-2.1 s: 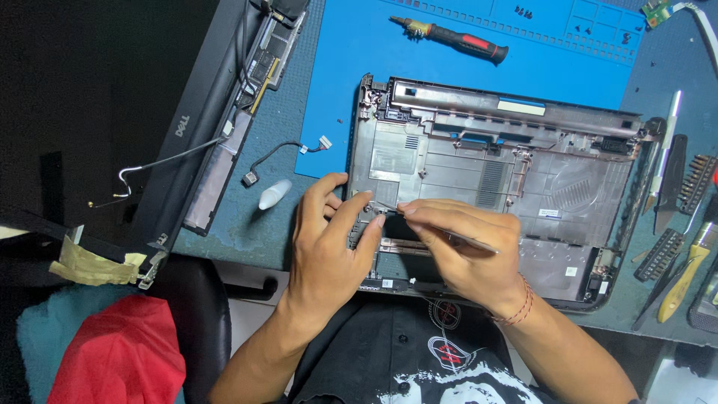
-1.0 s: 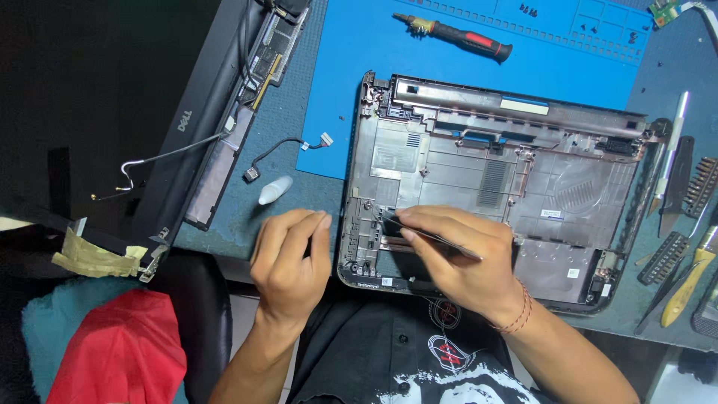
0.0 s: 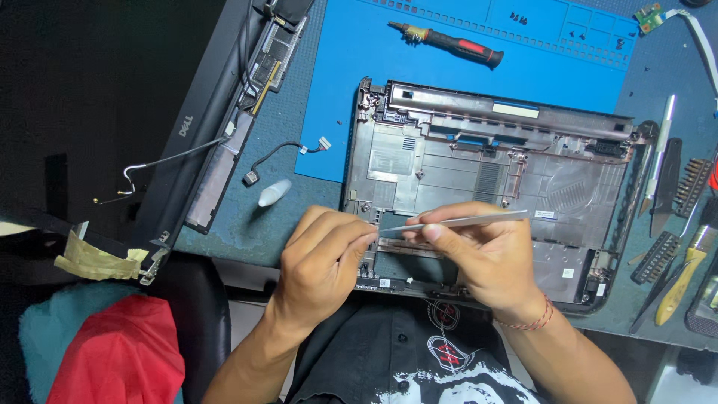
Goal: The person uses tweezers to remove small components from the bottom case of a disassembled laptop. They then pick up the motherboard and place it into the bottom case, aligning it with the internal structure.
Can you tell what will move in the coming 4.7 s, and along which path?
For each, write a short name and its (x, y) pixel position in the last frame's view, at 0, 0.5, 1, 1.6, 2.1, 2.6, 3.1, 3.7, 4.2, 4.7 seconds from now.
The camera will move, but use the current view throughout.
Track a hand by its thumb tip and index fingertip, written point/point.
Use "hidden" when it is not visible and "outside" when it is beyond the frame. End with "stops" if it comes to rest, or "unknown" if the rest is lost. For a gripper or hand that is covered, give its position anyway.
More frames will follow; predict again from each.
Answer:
metal tweezers: (454, 222) (444, 219) (450, 237) (427, 233) (416, 232) (419, 234) (414, 226) (430, 235) (452, 227) (379, 263)
small white glue bottle: (274, 193) (274, 193) (274, 193) (274, 193) (274, 193) (274, 193) (274, 193) (272, 192) (276, 195) (281, 206)
left hand: (371, 229)/(375, 229) (402, 237)/(396, 231) (369, 240)/(363, 244) (306, 207)/(307, 235) (307, 216)/(312, 246) (313, 200)/(311, 227) (296, 199)/(262, 227) (282, 188)/(260, 181) (299, 196)/(247, 177) (341, 252)/(327, 254)
right hand: (425, 231)/(426, 219) (423, 224)/(422, 210) (415, 241)/(416, 224) (397, 225)/(386, 222) (393, 225)/(378, 227) (397, 223)/(381, 226) (389, 218)/(377, 221) (394, 230)/(390, 228) (453, 236)/(445, 223) (405, 269)/(395, 249)

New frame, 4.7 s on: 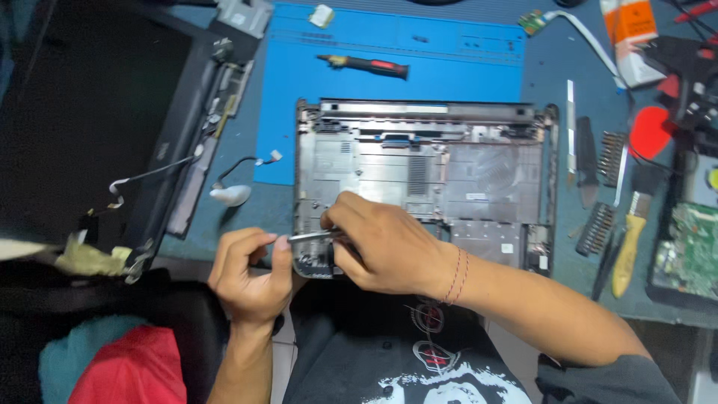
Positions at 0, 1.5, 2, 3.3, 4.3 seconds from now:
metal tweezers: (312, 236) (462, 197) (562, 167) (580, 202) (580, 202)
small white glue bottle: (230, 195) hidden (552, 180) (555, 180) (560, 172)
black hot glue gun: (687, 70) (687, 70) (687, 70) (688, 80) (704, 76)
left hand: (284, 233)/(274, 237) (434, 187)/(451, 175) (484, 175)/(509, 159) (536, 192)/(542, 176) (541, 187)/(547, 171)
right hand: (336, 241)/(327, 224) (462, 179)/(455, 170) (527, 175)/(545, 139) (683, 109)/outside (693, 115)/outside

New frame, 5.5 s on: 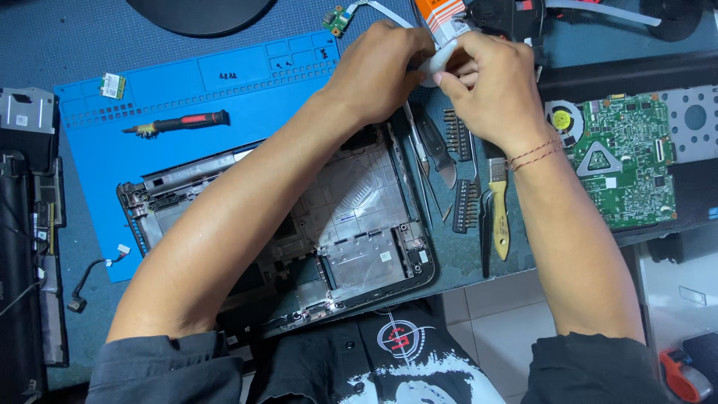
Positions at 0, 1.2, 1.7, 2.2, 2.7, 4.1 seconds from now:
laptop bottom case: (278, 230) (285, 232) (289, 233) (296, 215) (296, 216) (256, 187)
small white glue bottle: (439, 61) (474, 47) stops
left hand: (423, 79)/(419, 63) (157, 319)/(150, 306) (145, 303)/(136, 283) (163, 297)/(166, 269) (177, 292)/(168, 270) (116, 278)/(56, 268)
right hand: (437, 78)/(438, 61) (407, 199)/(415, 185) (419, 189)/(430, 177) (423, 193)/(437, 180) (426, 198)/(440, 185) (403, 157)/(414, 138)

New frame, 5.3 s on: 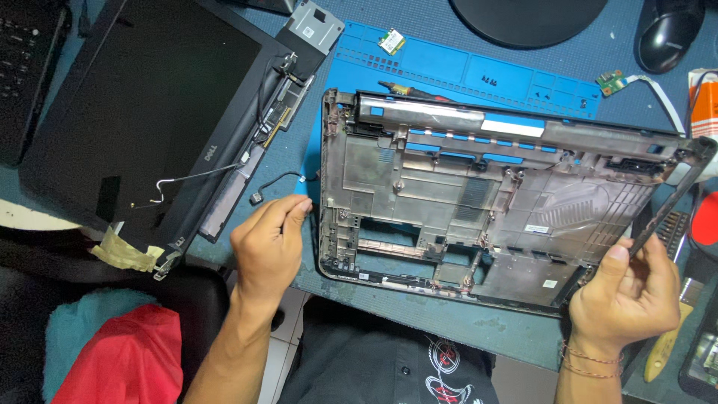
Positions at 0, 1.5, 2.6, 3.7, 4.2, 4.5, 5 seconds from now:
metal tweezers: hidden hidden hidden (625, 260) (619, 263) (617, 265) (636, 236)
laptop bottom case: (494, 202) (484, 201) (462, 217) (455, 231) stops
left hand: (302, 202)/(304, 201) (332, 220)/(334, 215) (318, 227)/(325, 227) (513, 352)/(501, 338) (449, 325)/(443, 308) (383, 299)/(399, 283) (365, 288)/(382, 274)
right hand: (623, 247)/(645, 236) (625, 250)/(649, 240) (594, 256)/(602, 241) (649, 303)/(655, 290) (614, 223)/(623, 229) (626, 215)/(641, 211) (639, 232)/(650, 236)

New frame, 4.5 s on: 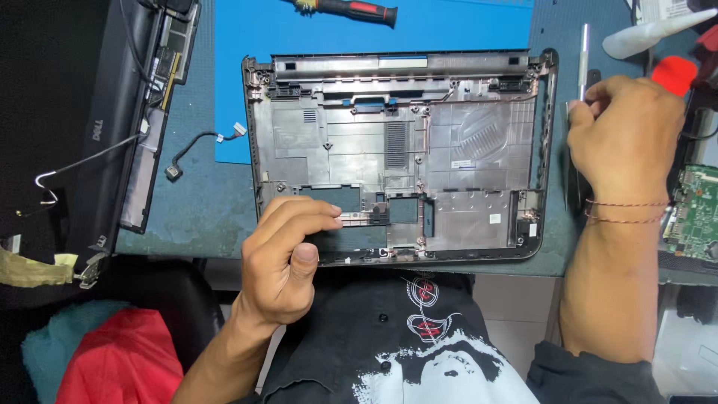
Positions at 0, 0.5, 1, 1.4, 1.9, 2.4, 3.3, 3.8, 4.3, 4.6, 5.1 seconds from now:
metal tweezers: (570, 157) (582, 117) (433, 86) (458, 103) (379, 111) (351, 130) (307, 163) (311, 165) (306, 162) (310, 158) (334, 134)
left hand: (308, 247)/(336, 226) (288, 241)/(317, 222) (251, 221)/(255, 215) (265, 204)/(256, 186) (270, 197)/(260, 180) (267, 193)/(260, 177) (268, 191)/(262, 178) (269, 191)/(263, 179) (271, 192)/(263, 180) (273, 194)/(265, 179) (278, 194)/(263, 180)
right hand: (574, 102)/(588, 94) (584, 113)/(596, 114) (402, 140)/(419, 90) (410, 139)/(429, 110) (349, 137)/(355, 107) (313, 146)/(305, 127) (285, 178)/(270, 179) (292, 179)/(276, 183) (284, 176)/(270, 181) (283, 171)/(272, 174) (309, 152)/(301, 151)

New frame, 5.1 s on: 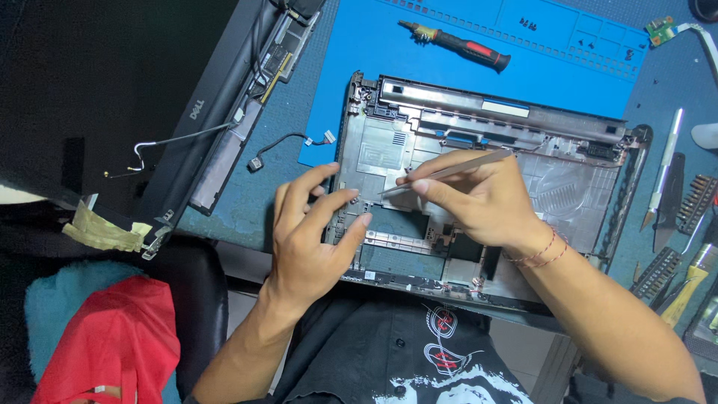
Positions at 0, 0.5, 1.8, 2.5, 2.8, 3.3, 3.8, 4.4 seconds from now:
metal tweezers: (447, 172) (413, 207) (413, 215) (407, 219) (408, 214) (422, 221) (410, 218) (428, 208)
left hand: (366, 213)/(356, 196) (331, 200)/(335, 196) (333, 195)/(336, 194) (332, 194)/(336, 194) (333, 195)/(338, 193) (357, 210)/(355, 189) (352, 220)/(348, 193) (366, 209)/(364, 198)
right hand: (413, 181)/(406, 179) (387, 207)/(375, 209) (387, 203)/(372, 215) (383, 207)/(372, 219) (384, 202)/(368, 212) (395, 210)/(381, 219) (383, 211)/(370, 218) (394, 209)/(389, 212)

